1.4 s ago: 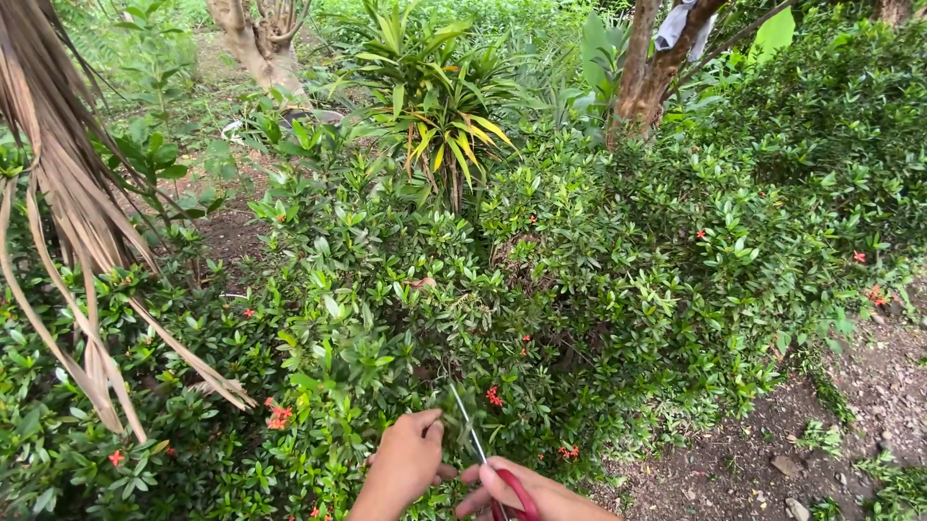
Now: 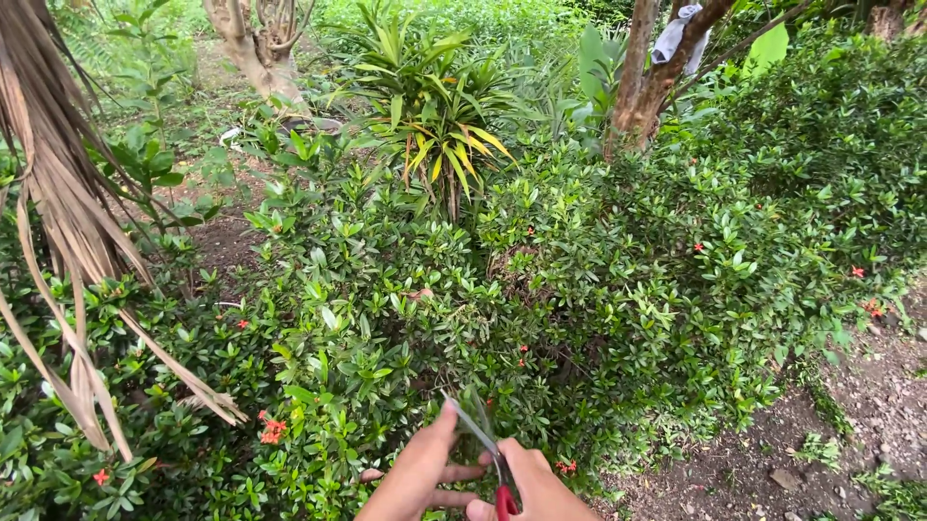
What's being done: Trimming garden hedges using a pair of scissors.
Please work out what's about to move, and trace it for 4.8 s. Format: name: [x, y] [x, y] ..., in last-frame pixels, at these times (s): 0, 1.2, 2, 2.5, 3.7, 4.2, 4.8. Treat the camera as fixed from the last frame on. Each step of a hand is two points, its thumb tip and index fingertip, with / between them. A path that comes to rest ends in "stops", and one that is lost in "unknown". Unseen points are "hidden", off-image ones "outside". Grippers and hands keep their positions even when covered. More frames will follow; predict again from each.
red-handled scissors: [495, 457] [518, 448] [509, 445] [509, 453] [514, 436] [504, 454] [500, 455]
left hand: [447, 405]/[472, 418] [398, 379]/[462, 391] [412, 386]/[470, 403] [414, 390]/[472, 409] [424, 390]/[475, 409] [406, 393]/[464, 407] [416, 390]/[461, 407]
right hand: [475, 505]/[489, 459] [499, 492]/[516, 443] [491, 475]/[516, 463] [492, 482]/[519, 477] [494, 460]/[509, 463] [479, 487]/[504, 479] [475, 499]/[500, 476]

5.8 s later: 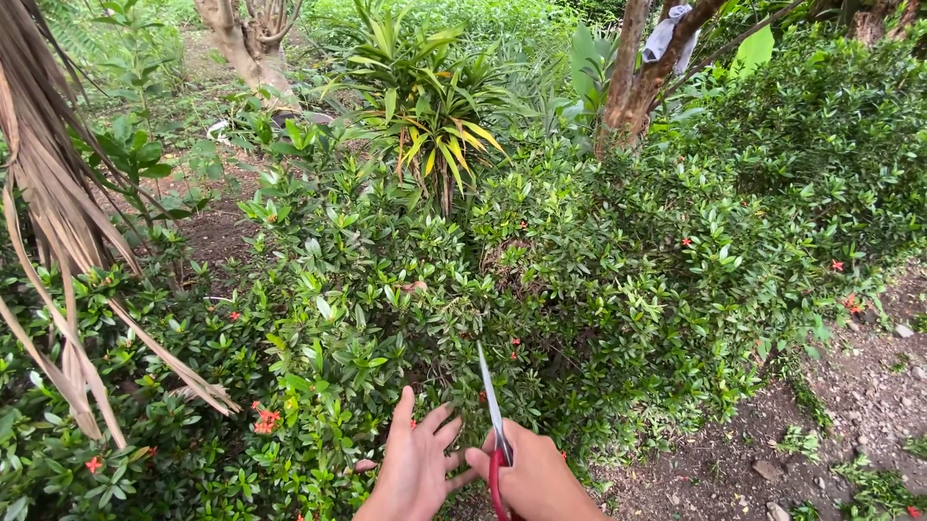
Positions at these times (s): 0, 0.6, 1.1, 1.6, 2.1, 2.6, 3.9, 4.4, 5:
red-handled scissors: [498, 434] [506, 445] [526, 436] [552, 426] [525, 424] [490, 396] [502, 370] [502, 363] [511, 376]
left hand: [407, 389]/[456, 403] [456, 399]/[439, 401] [319, 275]/[277, 245] [300, 251]/[242, 235] [417, 305]/[405, 278] [435, 324]/[426, 305] [431, 336]/[431, 313] [426, 338]/[426, 317] [415, 333]/[396, 290]
right hand: [472, 457]/[495, 459] [479, 447]/[495, 467] [498, 431]/[505, 456] [516, 448]/[531, 440] [492, 458]/[521, 438] [457, 414]/[479, 402] [506, 393]/[502, 358] [512, 388]/[493, 331] [493, 395]/[518, 312]

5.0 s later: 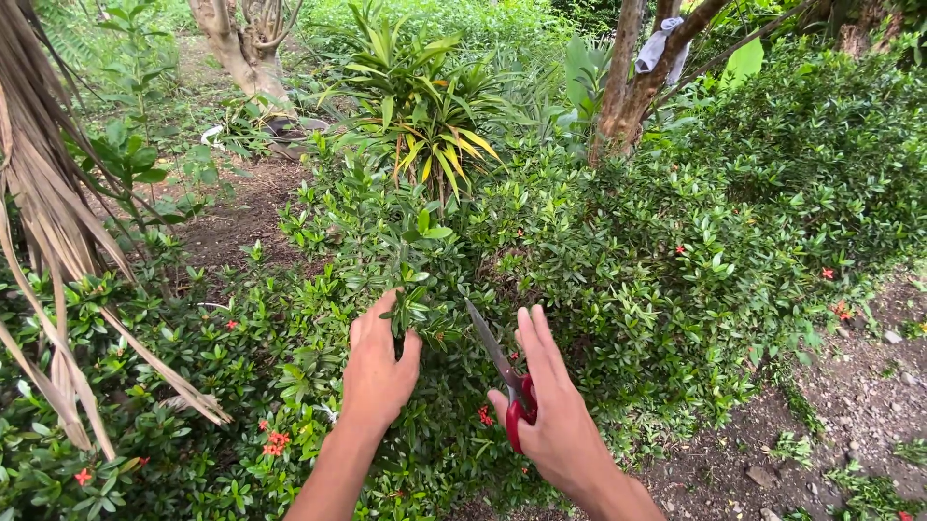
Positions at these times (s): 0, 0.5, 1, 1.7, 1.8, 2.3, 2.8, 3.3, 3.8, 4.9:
red-handled scissors: [508, 378] [513, 367] [509, 379] [510, 357] [511, 353] [517, 354] [504, 347] [515, 344] [504, 339] [519, 323]
left hand: [412, 335]/[394, 292] [427, 327]/[416, 263] [436, 333]/[438, 290] [431, 336]/[432, 295] [430, 336]/[430, 295] [429, 344]/[429, 301] [440, 366]/[443, 310] [429, 344]/[415, 289] [436, 351]/[415, 293] [427, 353]/[413, 296]
right hand: [490, 396]/[515, 314] [489, 396]/[512, 320] [464, 394]/[492, 351] [479, 379]/[499, 352] [482, 379]/[503, 329] [496, 375]/[507, 364] [465, 363]/[491, 346] [481, 373]/[501, 344] [485, 374]/[490, 298] [487, 358]/[490, 309]

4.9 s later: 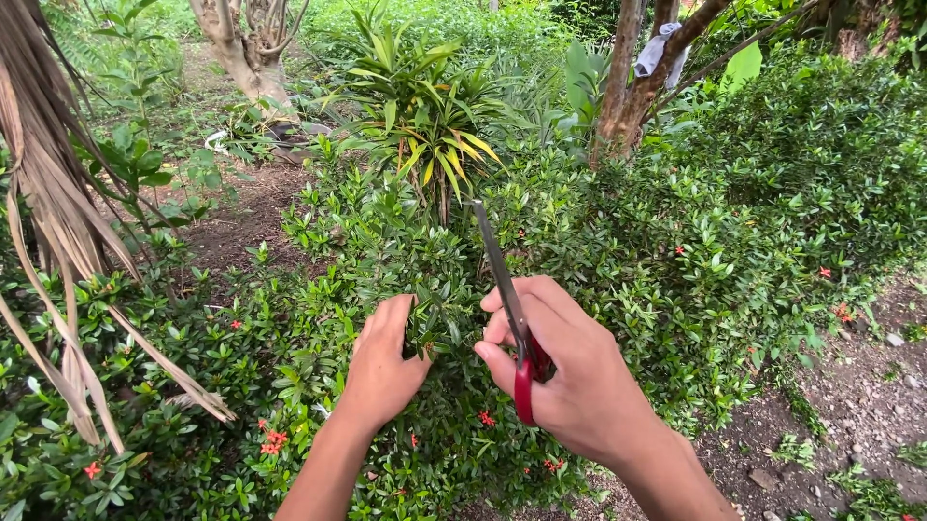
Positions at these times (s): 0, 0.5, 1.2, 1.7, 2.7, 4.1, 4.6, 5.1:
red-handled scissors: [516, 321] [528, 320] [489, 367] [466, 377] [434, 373] [461, 404] [479, 373] [479, 357]
left hand: [427, 353]/[413, 297] [426, 348]/[413, 295] [501, 364]/[491, 356] [469, 359]/[463, 382] [355, 388]/[331, 323] [399, 372]/[397, 356] [329, 356]/[309, 329] [310, 273]/[239, 239]
right hand: [484, 356]/[487, 308] [483, 343]/[493, 318] [490, 411]/[490, 360] [484, 428]/[485, 378] [444, 450]/[448, 367] [458, 434]/[476, 431] [472, 405]/[477, 384] [468, 398]/[478, 369]

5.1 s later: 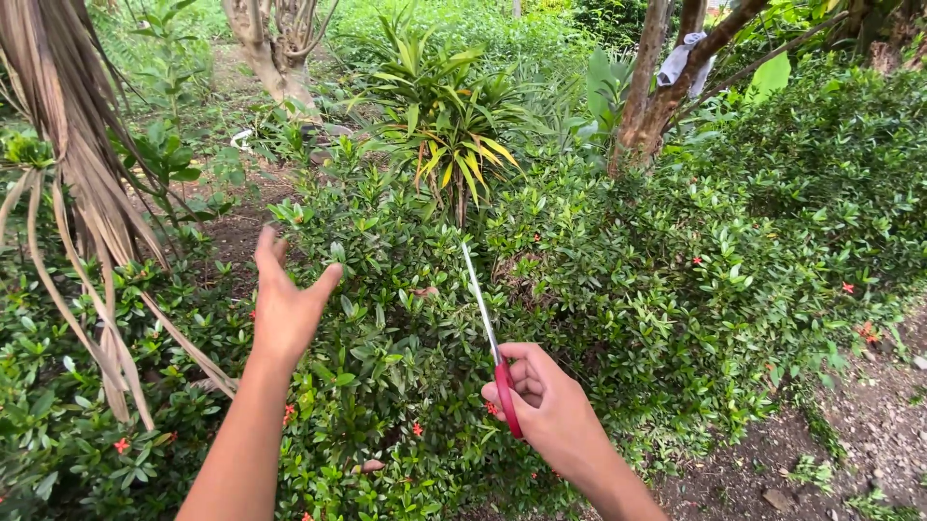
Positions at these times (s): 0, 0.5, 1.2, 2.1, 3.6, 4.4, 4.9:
red-handled scissors: [495, 352] [495, 413] [478, 439] [516, 403] [606, 319] [600, 290] [585, 281]
left hand: [333, 266]/[268, 231] [361, 273]/[339, 261] [437, 401]/[426, 356] [407, 374]/[401, 348] [599, 322]/[598, 337] [576, 289]/[573, 328] [572, 285]/[577, 316]
right hand: [484, 390]/[493, 364] [492, 435]/[483, 428] [477, 483]/[468, 454] [508, 431]/[529, 441] [637, 305]/[638, 313] [628, 280]/[635, 311] [606, 281]/[604, 307]

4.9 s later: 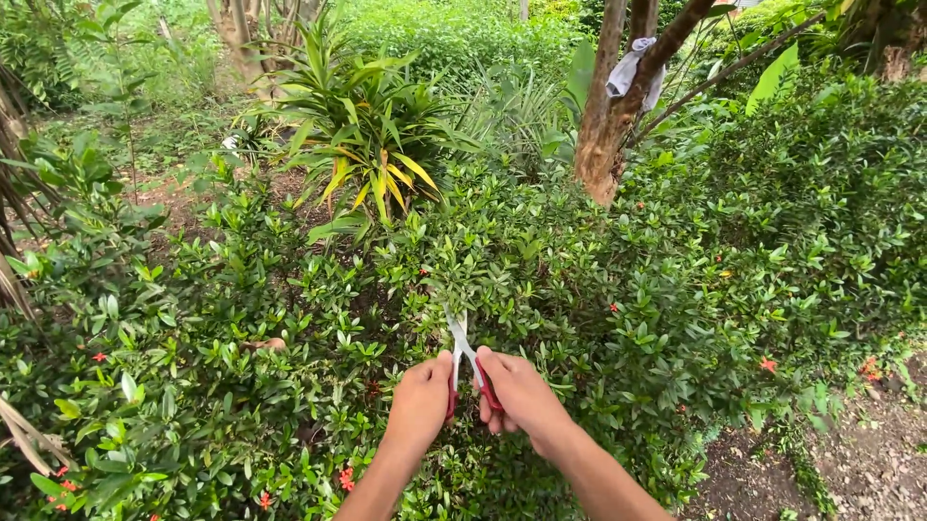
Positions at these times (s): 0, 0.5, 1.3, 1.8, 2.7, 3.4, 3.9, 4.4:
red-handled scissors: [462, 349] [457, 346] [465, 377] [490, 382] [461, 316] [469, 317] [531, 342] [439, 295]
left hand: [446, 354]/[452, 392] [417, 339]/[395, 348] [413, 336]/[438, 344] [475, 372]/[467, 393] [429, 312]/[431, 314] [446, 311]/[408, 308] [520, 341]/[511, 372] [422, 301]/[431, 331]
right hand: [485, 351]/[480, 387] [469, 325]/[441, 350] [461, 349]/[445, 369] [489, 362]/[470, 400] [480, 299]/[460, 325] [469, 296]/[456, 324] [530, 320]/[526, 364] [481, 297]/[478, 308]

